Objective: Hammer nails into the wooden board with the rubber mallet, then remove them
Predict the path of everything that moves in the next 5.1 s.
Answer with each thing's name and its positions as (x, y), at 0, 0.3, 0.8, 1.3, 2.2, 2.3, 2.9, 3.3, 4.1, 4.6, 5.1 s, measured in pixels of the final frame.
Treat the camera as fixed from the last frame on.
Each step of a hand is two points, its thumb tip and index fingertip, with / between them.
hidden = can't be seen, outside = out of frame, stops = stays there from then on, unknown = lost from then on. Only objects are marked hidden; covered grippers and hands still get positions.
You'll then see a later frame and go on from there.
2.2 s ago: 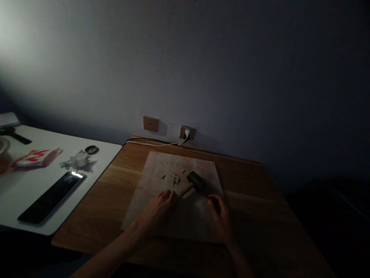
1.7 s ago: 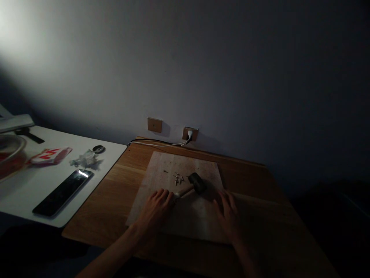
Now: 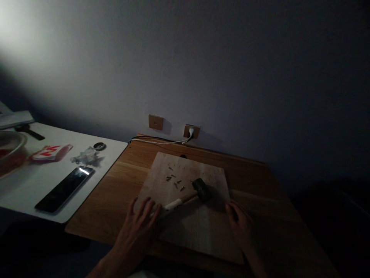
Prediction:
rubber mallet with black head and white grip: (184, 200) (185, 197) (136, 174) (139, 179) (144, 175) (148, 175) (155, 171) (155, 169) (159, 174) (157, 171) (164, 172)
left hand: (154, 220)/(160, 207) (163, 211)/(167, 205) (136, 195)/(134, 199) (131, 196)/(131, 198) (138, 193)/(135, 198) (142, 192)/(139, 197) (149, 187)/(145, 192) (147, 187)/(144, 190) (151, 192)/(147, 195) (151, 188)/(146, 192) (155, 188)/(152, 190)
right hand: (227, 206)/(224, 205) (221, 194)/(218, 192) (195, 181)/(191, 181) (175, 164)/(172, 164) (170, 165)/(168, 157) (170, 165)/(170, 156) (170, 164)/(171, 166) (172, 167)/(171, 157) (177, 164)/(173, 162) (175, 166)/(174, 162) (181, 169)/(182, 158)

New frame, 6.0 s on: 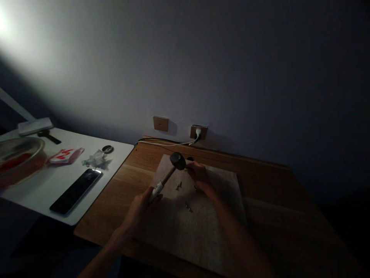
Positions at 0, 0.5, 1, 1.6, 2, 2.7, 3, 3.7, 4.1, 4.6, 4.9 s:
rubber mallet with black head and white grip: (167, 178) (167, 177) (170, 177) (173, 176) (170, 177) (169, 177) (168, 178) (174, 177) (179, 178) (168, 179) (168, 180)
small metal nail: hidden hidden hidden hidden (194, 183) (194, 175) (192, 168) stops
small metal nail: hidden hidden hidden hidden hidden hidden hidden hidden hidden (180, 184) (190, 181)
left hand: (159, 197)/(156, 200) (159, 196)/(156, 199) (162, 195)/(159, 197) (163, 193)/(160, 195) (163, 195)/(160, 197) (163, 195)/(159, 199) (162, 195)/(160, 198) (166, 195)/(162, 197) (168, 195)/(165, 196) (162, 198)/(158, 201) (162, 199)/(159, 202)
right hand: (188, 169)/(183, 168) (187, 169)/(184, 168) (186, 169)/(185, 161) (191, 176)/(193, 163) (197, 188)/(191, 185) (197, 178)/(192, 177) (193, 170)/(191, 168) (191, 172)/(190, 165) (196, 176)/(199, 161) (182, 186)/(179, 186) (193, 184)/(190, 185)

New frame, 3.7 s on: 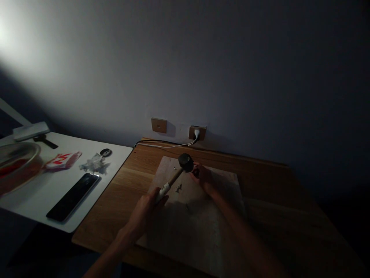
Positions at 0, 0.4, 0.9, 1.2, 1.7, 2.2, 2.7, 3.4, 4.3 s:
small metal nail: hidden hidden (180, 187) (190, 183) (196, 186) (204, 186) (203, 173) (198, 174) (198, 174)
left hand: (165, 198)/(162, 201) (168, 199)/(165, 199) (162, 201)/(158, 205) (162, 203)/(159, 206) (161, 204)/(160, 204) (161, 205)/(161, 204) (166, 204)/(163, 206) (170, 195)/(166, 198) (166, 196)/(160, 200)
right hand: (191, 174)/(190, 167) (196, 178)/(199, 163) (182, 189)/(179, 189) (193, 186)/(190, 187) (201, 190)/(194, 190) (208, 188)/(201, 189) (202, 172)/(200, 171) (198, 175)/(197, 169) (188, 212)/(187, 215)

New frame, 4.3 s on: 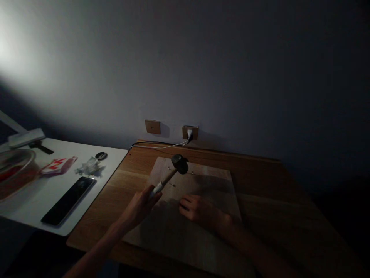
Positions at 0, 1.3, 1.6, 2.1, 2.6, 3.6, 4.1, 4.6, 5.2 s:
rubber mallet with black head and white grip: (166, 180) (185, 177) (184, 179) (175, 182) (188, 179) (194, 181) (164, 173) (161, 183) (153, 183)
small metal nail: (181, 206) (199, 175) stops
small metal nail: hidden hidden hidden (185, 207) (208, 176) stops
small metal nail: hidden hidden hidden hidden hidden hidden (166, 184) (208, 188) (207, 175)
left hand: (160, 195)/(154, 200) (176, 191)/(172, 194) (174, 193)/(171, 194) (167, 197)/(164, 200) (180, 194)/(176, 196) (185, 193)/(182, 194) (158, 191)/(155, 196) (155, 199)/(153, 203) (147, 201)/(145, 203)
right hand: (182, 210)/(181, 213) (199, 175)/(199, 170) (203, 181)/(204, 168) (186, 212)/(186, 215) (210, 175)/(207, 174) (211, 179)/(214, 168) (174, 192)/(165, 188) (207, 189)/(199, 187) (208, 174)/(206, 173)

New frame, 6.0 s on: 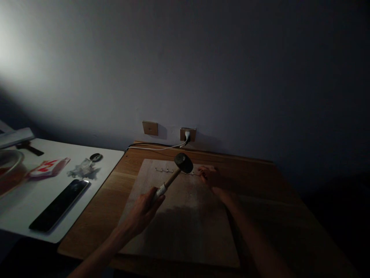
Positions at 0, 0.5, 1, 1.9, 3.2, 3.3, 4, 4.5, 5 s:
rubber mallet with black head and white grip: (171, 181) (180, 180) (186, 177) (176, 203) (277, 223) (280, 224) (215, 218) (188, 216) (209, 216)
square wooden board: (177, 204) (177, 204) (177, 204) (177, 204) (263, 213) (265, 214) (212, 212) (189, 211) (188, 211)
small metal nail: (156, 169) (156, 169) (156, 169) (156, 169) hidden hidden (191, 175) (166, 176) (167, 175)
small metal nail: (162, 170) (162, 170) (162, 170) (162, 170) hidden hidden (196, 176) (171, 176) (173, 176)
small metal nail: (167, 171) (167, 171) (167, 171) (167, 171) hidden hidden (202, 177) (178, 177) (178, 177)
small metal nail: (184, 173) (184, 173) (184, 173) (184, 173) hidden hidden (209, 178) (184, 178) (185, 178)
small metal nail: (180, 172) (180, 172) (180, 172) (180, 172) hidden hidden (215, 178) (192, 178) (191, 177)
small metal nail: (200, 174) (200, 175) (200, 175) (200, 175) hidden hidden hidden (214, 182) (213, 181)
left hand: (164, 197)/(159, 203) (174, 195)/(169, 200) (180, 189)/(176, 193) (146, 221)/(164, 205) (230, 234)/(226, 223) (232, 234)/(230, 221) (170, 212)/(173, 203) (150, 234)/(152, 224) (176, 241)/(177, 237)

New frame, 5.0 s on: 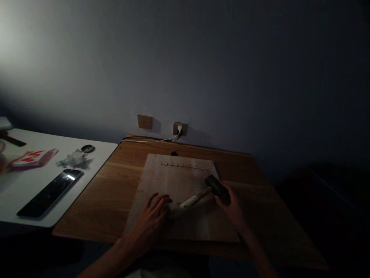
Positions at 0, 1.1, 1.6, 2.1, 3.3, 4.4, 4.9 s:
left hand: (169, 218)/(170, 214) (160, 150)/(160, 155) (166, 165)/(167, 166) (164, 151)/(165, 156) (175, 160)/(175, 164) (178, 162)/(185, 167) (188, 183)/(188, 184)
right hand: (217, 195)/(218, 184) (212, 156)/(211, 157) (195, 168)/(195, 168) (202, 153)/(201, 156) (193, 154)/(193, 160) (175, 169)/(172, 169) (195, 173)/(192, 169)

